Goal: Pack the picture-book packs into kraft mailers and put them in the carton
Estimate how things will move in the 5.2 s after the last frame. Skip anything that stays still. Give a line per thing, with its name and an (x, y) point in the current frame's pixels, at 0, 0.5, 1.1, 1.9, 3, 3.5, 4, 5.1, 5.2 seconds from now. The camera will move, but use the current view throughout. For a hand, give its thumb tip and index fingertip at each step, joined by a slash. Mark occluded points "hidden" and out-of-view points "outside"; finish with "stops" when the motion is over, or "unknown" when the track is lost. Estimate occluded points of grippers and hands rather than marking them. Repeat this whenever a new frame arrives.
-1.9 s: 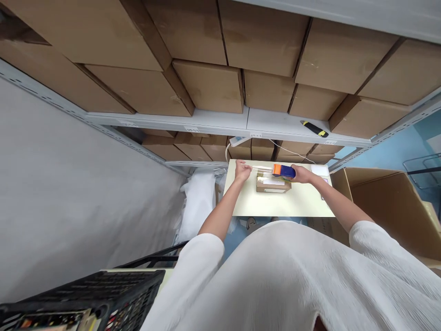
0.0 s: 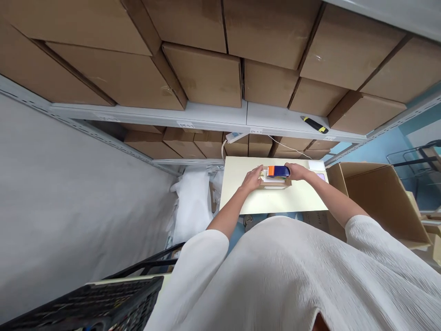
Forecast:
orange and blue tape dispenser: (279, 171) (292, 173) (309, 177) (297, 176) (311, 163) (283, 120) (283, 120) (282, 117) (282, 117)
left hand: (261, 181)/(264, 167) (263, 182)/(266, 169) (263, 182)/(265, 169) (266, 181)/(265, 169) (266, 181)/(267, 169) (267, 181)/(267, 170) (266, 182)/(268, 171) (302, 178)/(305, 174) (303, 180)/(306, 175)
right hand: (287, 179)/(285, 172) (300, 180)/(298, 173) (317, 183)/(313, 177) (301, 182)/(298, 174) (315, 168)/(312, 168) (290, 127)/(289, 119) (290, 134)/(290, 119) (318, 170)/(315, 170) (315, 168)/(312, 167)

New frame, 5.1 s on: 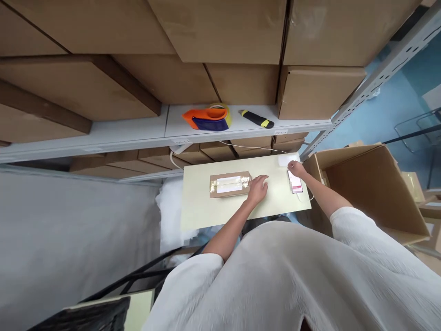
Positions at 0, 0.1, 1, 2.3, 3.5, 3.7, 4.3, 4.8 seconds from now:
white shipping label: (287, 160) (287, 160) (287, 158) (289, 156) (240, 173) (232, 173) (230, 184) (233, 184)
left hand: (265, 183)/(270, 177) (267, 184)/(272, 178) (277, 175)/(278, 173) (270, 161)/(270, 160) (225, 173)/(224, 169) (220, 180)/(216, 171) (218, 185)/(215, 179) (220, 186)/(220, 178)
right hand: (290, 167)/(289, 166) (288, 164)/(286, 164) (284, 161)/(284, 162) (310, 159)/(308, 160) (254, 170)/(254, 170) (245, 174)/(247, 173) (242, 182)/(242, 175) (245, 182)/(244, 175)

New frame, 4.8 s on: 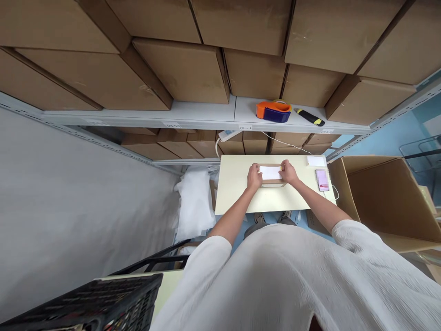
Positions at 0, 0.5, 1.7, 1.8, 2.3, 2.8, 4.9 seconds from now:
small kraft mailer box: (271, 175) (271, 175) (271, 175) (273, 174) (315, 178) (382, 198) hidden
white shipping label: (271, 173) (270, 173) (271, 174) (273, 173) (315, 178) (381, 198) hidden
left hand: (259, 174)/(260, 166) (262, 178)/(267, 170) (263, 188)/(258, 170) (267, 187)/(261, 168) (306, 187)/(303, 169) (365, 196)/(369, 181) unknown
right hand: (282, 172)/(281, 166) (275, 177)/(273, 170) (280, 184)/(286, 170) (282, 183)/(290, 168) (322, 190)/(336, 176) (386, 211)/(411, 205) unknown

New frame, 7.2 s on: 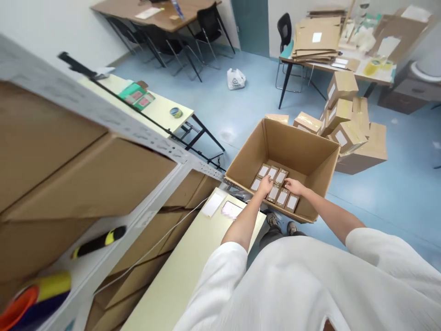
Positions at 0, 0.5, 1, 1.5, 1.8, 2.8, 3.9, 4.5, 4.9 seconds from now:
left hand: (274, 182)/(272, 177) (252, 210)/(252, 200) outside outside outside outside outside outside outside
right hand: (285, 186)/(282, 180) (265, 197)/(259, 193) (185, 326)/(175, 327) outside outside outside outside outside outside

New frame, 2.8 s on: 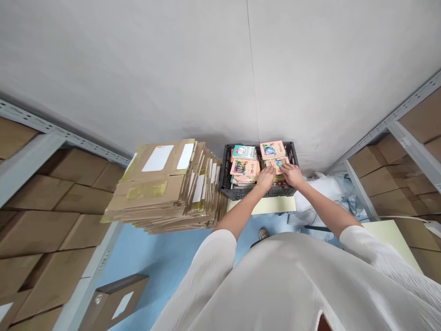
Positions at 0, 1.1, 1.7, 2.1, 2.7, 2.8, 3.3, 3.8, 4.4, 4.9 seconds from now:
pink picture-book pack: (277, 165) (293, 170) (366, 220) (393, 255) (388, 256) (386, 257) (374, 255) (370, 256) (370, 256) (379, 260)
left hand: (272, 176)/(278, 169) (284, 178)/(293, 171) (357, 222)/(364, 223) (385, 248)/(389, 254) (379, 246)/(381, 253) (375, 247)/(377, 253) (359, 250)/(363, 256) (358, 250)/(365, 254) (356, 250)/(362, 253) (372, 262)/(376, 259)
right hand: (284, 173)/(278, 169) (302, 176)/(295, 170) (377, 232)/(368, 225) (405, 270)/(394, 260) (392, 268)/(386, 259) (386, 266)/(381, 258) (372, 265)/(376, 257) (366, 264)/(370, 265) (372, 263)/(369, 263) (384, 262)/(374, 261)

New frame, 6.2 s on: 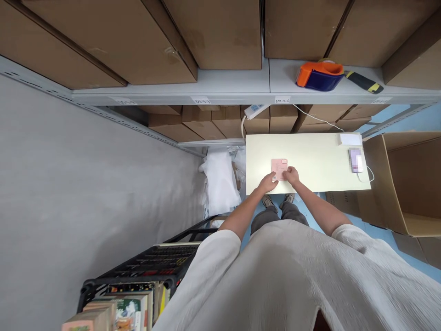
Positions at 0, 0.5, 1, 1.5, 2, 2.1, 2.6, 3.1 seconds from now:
pink picture-book pack: (279, 169) (274, 167) (268, 168) (264, 163) (256, 147) stops
left hand: (276, 182)/(276, 172) (271, 163)/(273, 162) (265, 177)/(267, 170) (264, 187)/(267, 174) (260, 169)/(258, 156) (260, 168)/(257, 156) (261, 170)/(257, 154) (259, 176)/(257, 160)
right hand: (285, 173)/(285, 169) (278, 165)/(276, 168) (276, 176)/(272, 174) (277, 187)/(269, 177) (264, 171)/(260, 160) (263, 170)/(259, 159) (260, 170)/(257, 158) (266, 174)/(262, 159)

